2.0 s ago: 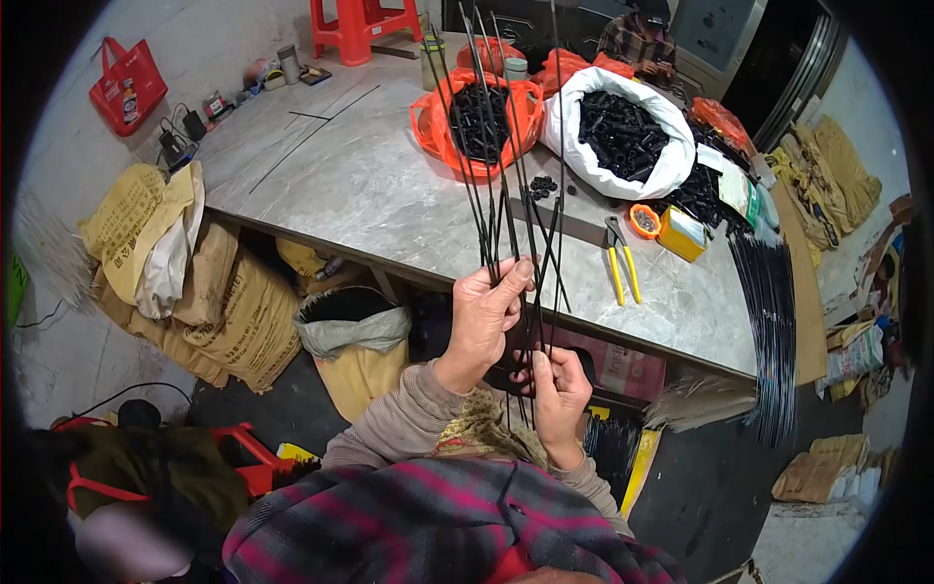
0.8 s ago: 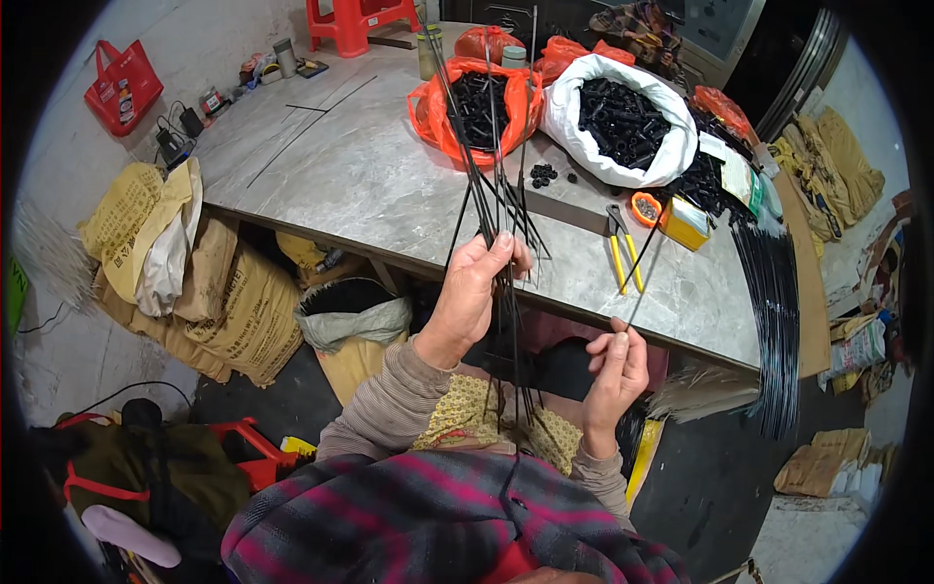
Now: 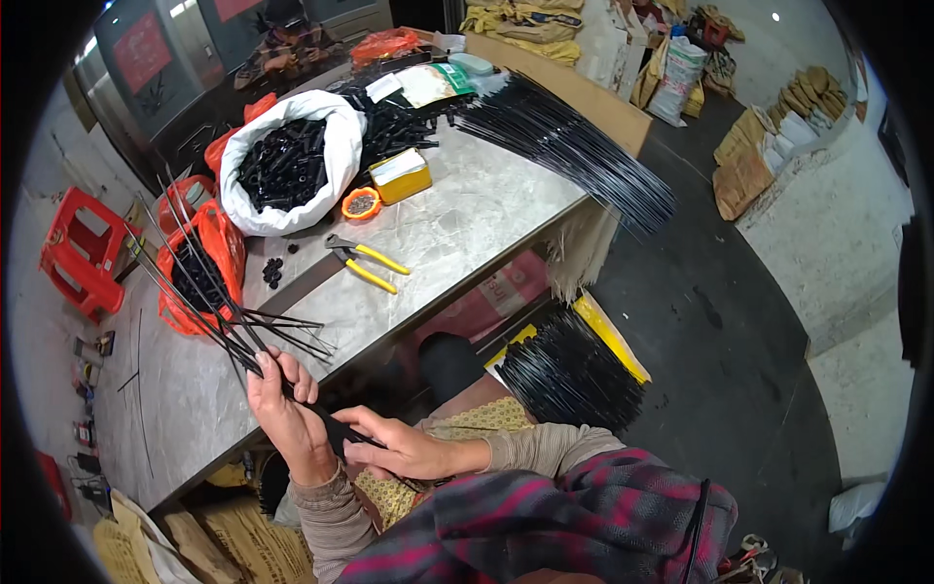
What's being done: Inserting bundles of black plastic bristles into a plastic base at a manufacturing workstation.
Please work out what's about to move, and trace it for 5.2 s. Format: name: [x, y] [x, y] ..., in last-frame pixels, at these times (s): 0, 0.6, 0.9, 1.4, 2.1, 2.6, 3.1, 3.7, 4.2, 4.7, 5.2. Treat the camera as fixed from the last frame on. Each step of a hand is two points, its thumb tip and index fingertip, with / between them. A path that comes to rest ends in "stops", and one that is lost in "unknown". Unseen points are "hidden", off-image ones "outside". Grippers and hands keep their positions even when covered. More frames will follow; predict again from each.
bundle of black umbrella ribs: [274, 377] [261, 376] [246, 379] [247, 384] [279, 347] [260, 368] [243, 392] [180, 255] [238, 243] [261, 308] [285, 355]
single black umbrella rib: hidden hidden hidden [570, 157] [353, 284] hidden hidden hidden hidden hidden hidden
left hand: [261, 352]/[276, 355] [257, 371]/[273, 379] [245, 376]/[258, 374] [244, 380]/[259, 378] [294, 343]/[313, 338] [261, 371]/[291, 366] [274, 441]/[295, 436] [247, 308]/[253, 285] [294, 302]/[298, 292] [306, 379]/[324, 364] [323, 404]/[335, 392]
right hand: [354, 437]/[335, 426] [590, 210]/[589, 208] [606, 209]/[606, 203] [605, 199]/[608, 196] [415, 389]/[408, 387] [348, 390]/[329, 413] [204, 333]/[199, 351] [123, 242]/[137, 282] [206, 261]/[217, 286] [237, 280]/[229, 325] [291, 311]/[293, 318]

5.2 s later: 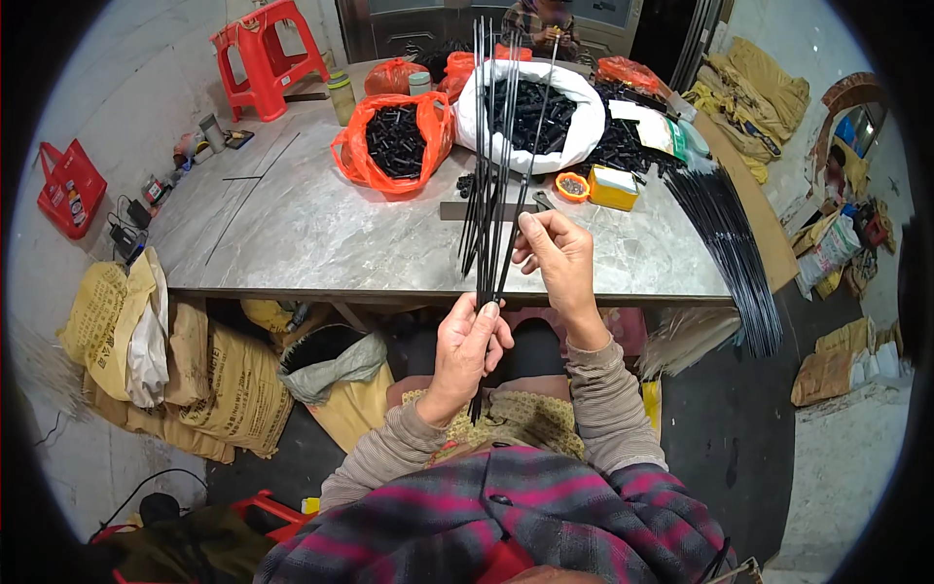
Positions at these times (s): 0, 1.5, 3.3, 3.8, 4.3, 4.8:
single black umbrella rib: hidden hidden [555, 209] [552, 212] [540, 209] [590, 187]
left hand: [493, 305]/[503, 304] [484, 306]/[496, 313] [485, 303]/[505, 313] [489, 307]/[509, 319] [485, 307]/[505, 319] [474, 299]/[483, 306]
right hand: [526, 220]/[516, 227] [502, 225]/[494, 227] [521, 223]/[518, 228] [508, 224]/[511, 231] [498, 231]/[495, 232] [568, 217]/[546, 225]

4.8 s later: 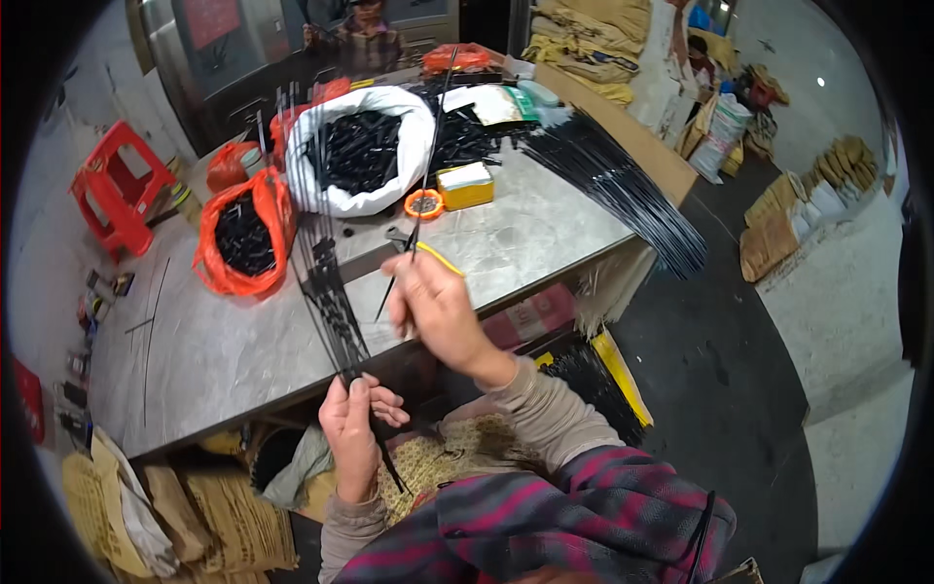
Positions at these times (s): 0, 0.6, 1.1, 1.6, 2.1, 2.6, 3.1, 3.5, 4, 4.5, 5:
bundle of black umbrella ribs: [336, 321] [338, 293] [365, 302] [343, 323] [339, 302] [348, 320] [356, 283] [389, 294] [390, 309] [389, 316] [373, 319]
single black umbrella rib: [419, 219] [579, 147] hidden hidden hidden hidden hidden hidden hidden hidden hidden
left hand: [359, 379]/[372, 380] [361, 357]/[375, 361] [368, 367]/[394, 363] [374, 404]/[398, 398] [389, 410]/[400, 394] [399, 411]/[406, 402] [389, 367]/[394, 364] [411, 384]/[414, 383] [410, 386]/[416, 384] [411, 385]/[415, 384] [384, 388]/[376, 383]
right hand: [406, 263]/[391, 279] [589, 167]/[586, 168] [559, 198]/[557, 193] [329, 280]/[303, 301] [331, 320]/[314, 318] [348, 287]/[314, 323] [346, 205]/[306, 244] [362, 217]/[352, 232] [396, 319]/[379, 297] [374, 349]/[369, 335] [374, 360]/[372, 351]

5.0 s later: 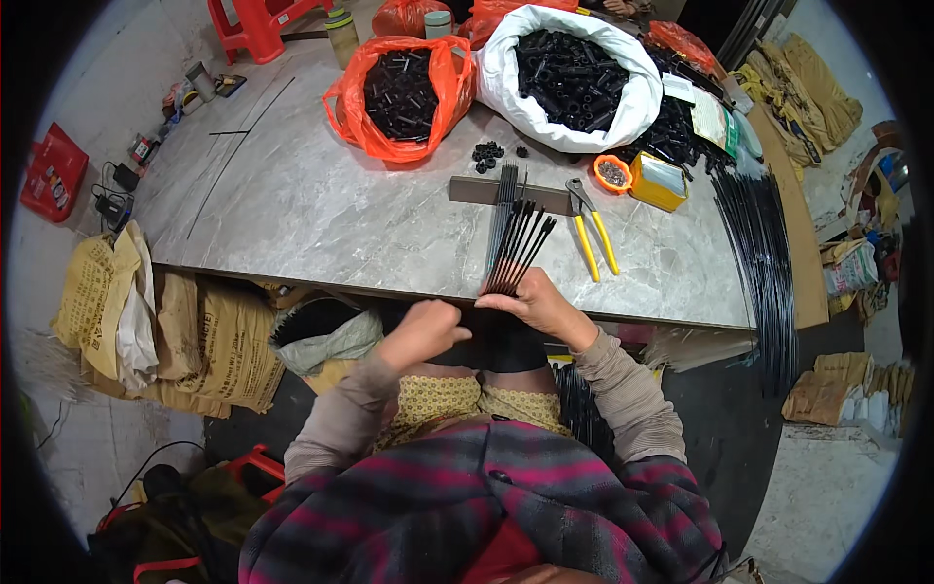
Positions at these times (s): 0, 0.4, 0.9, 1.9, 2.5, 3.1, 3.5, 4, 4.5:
bundle of black umbrella ribs: [506, 263] [506, 262] [507, 265] [506, 269] [512, 265] [504, 258] [504, 262] [505, 259] [520, 234]
left hand: [469, 327]/[461, 316] [516, 242]/[529, 216] [527, 245]/[544, 229] [533, 240]/[547, 223] [520, 255]/[533, 252] [489, 259]/[498, 254] [490, 259]/[495, 255] [496, 255]/[503, 252] [507, 255]/[514, 251]
right hand: [484, 305]/[487, 294] [481, 307]/[486, 293] [481, 309]/[486, 297] [536, 240]/[531, 202] [563, 212]/[557, 197] [517, 224]/[512, 207] [514, 218]/[499, 201] [507, 229]/[492, 215] [632, 194]/[638, 185]

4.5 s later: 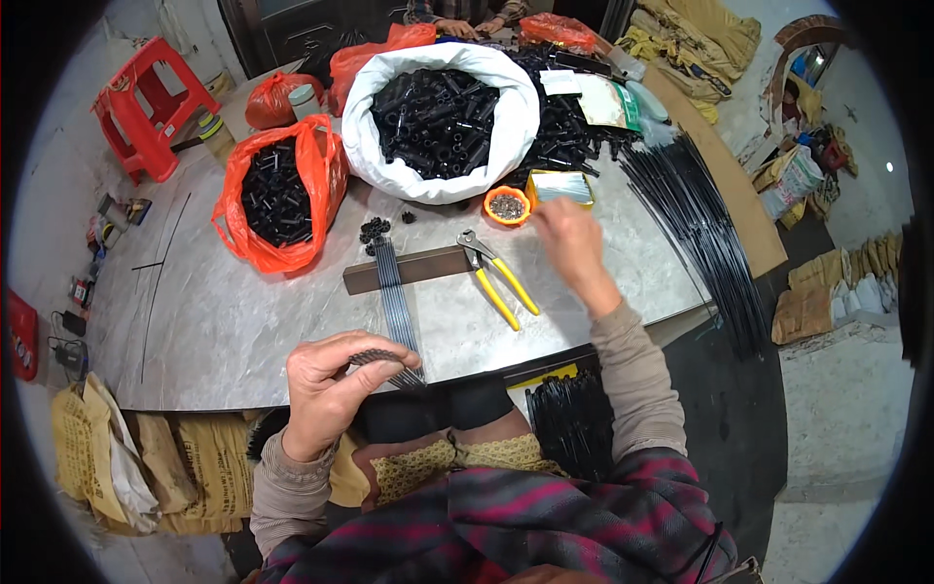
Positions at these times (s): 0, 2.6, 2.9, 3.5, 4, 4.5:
bundle of black umbrella ribs: [400, 339] hidden [391, 382] stops
thin metal wire pin: hidden [439, 339] [437, 341] [427, 346] [429, 345] [419, 347]
right hand: [531, 222]/[534, 211] [454, 341]/[455, 338] [451, 349]/[453, 349] [437, 356]/[409, 331] [434, 357]/[404, 330] [428, 358]/[398, 332]

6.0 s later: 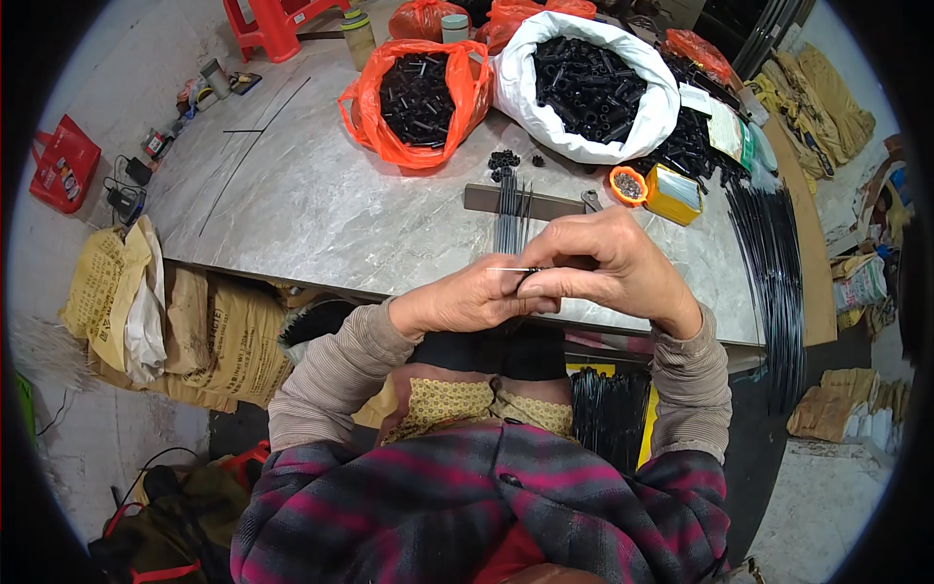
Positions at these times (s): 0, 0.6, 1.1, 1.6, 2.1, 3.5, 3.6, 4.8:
thin metal wire pin: [525, 270] [522, 295] [545, 340] [549, 268] [554, 286] [488, 358] [489, 355] [451, 337]
left hand: [548, 307]/[557, 293] [517, 331]/[526, 313] [510, 332]/[518, 318] [513, 321]/[525, 303] [514, 325]/[515, 315] [499, 338]/[506, 327] stops
right hand: [531, 295]/[527, 269] [529, 312]/[535, 291] [556, 222]/[547, 228] [530, 275]/[521, 256] [530, 239]/[523, 221] [506, 239]/[514, 226] [506, 238]/[515, 226] [686, 187]/[687, 187]

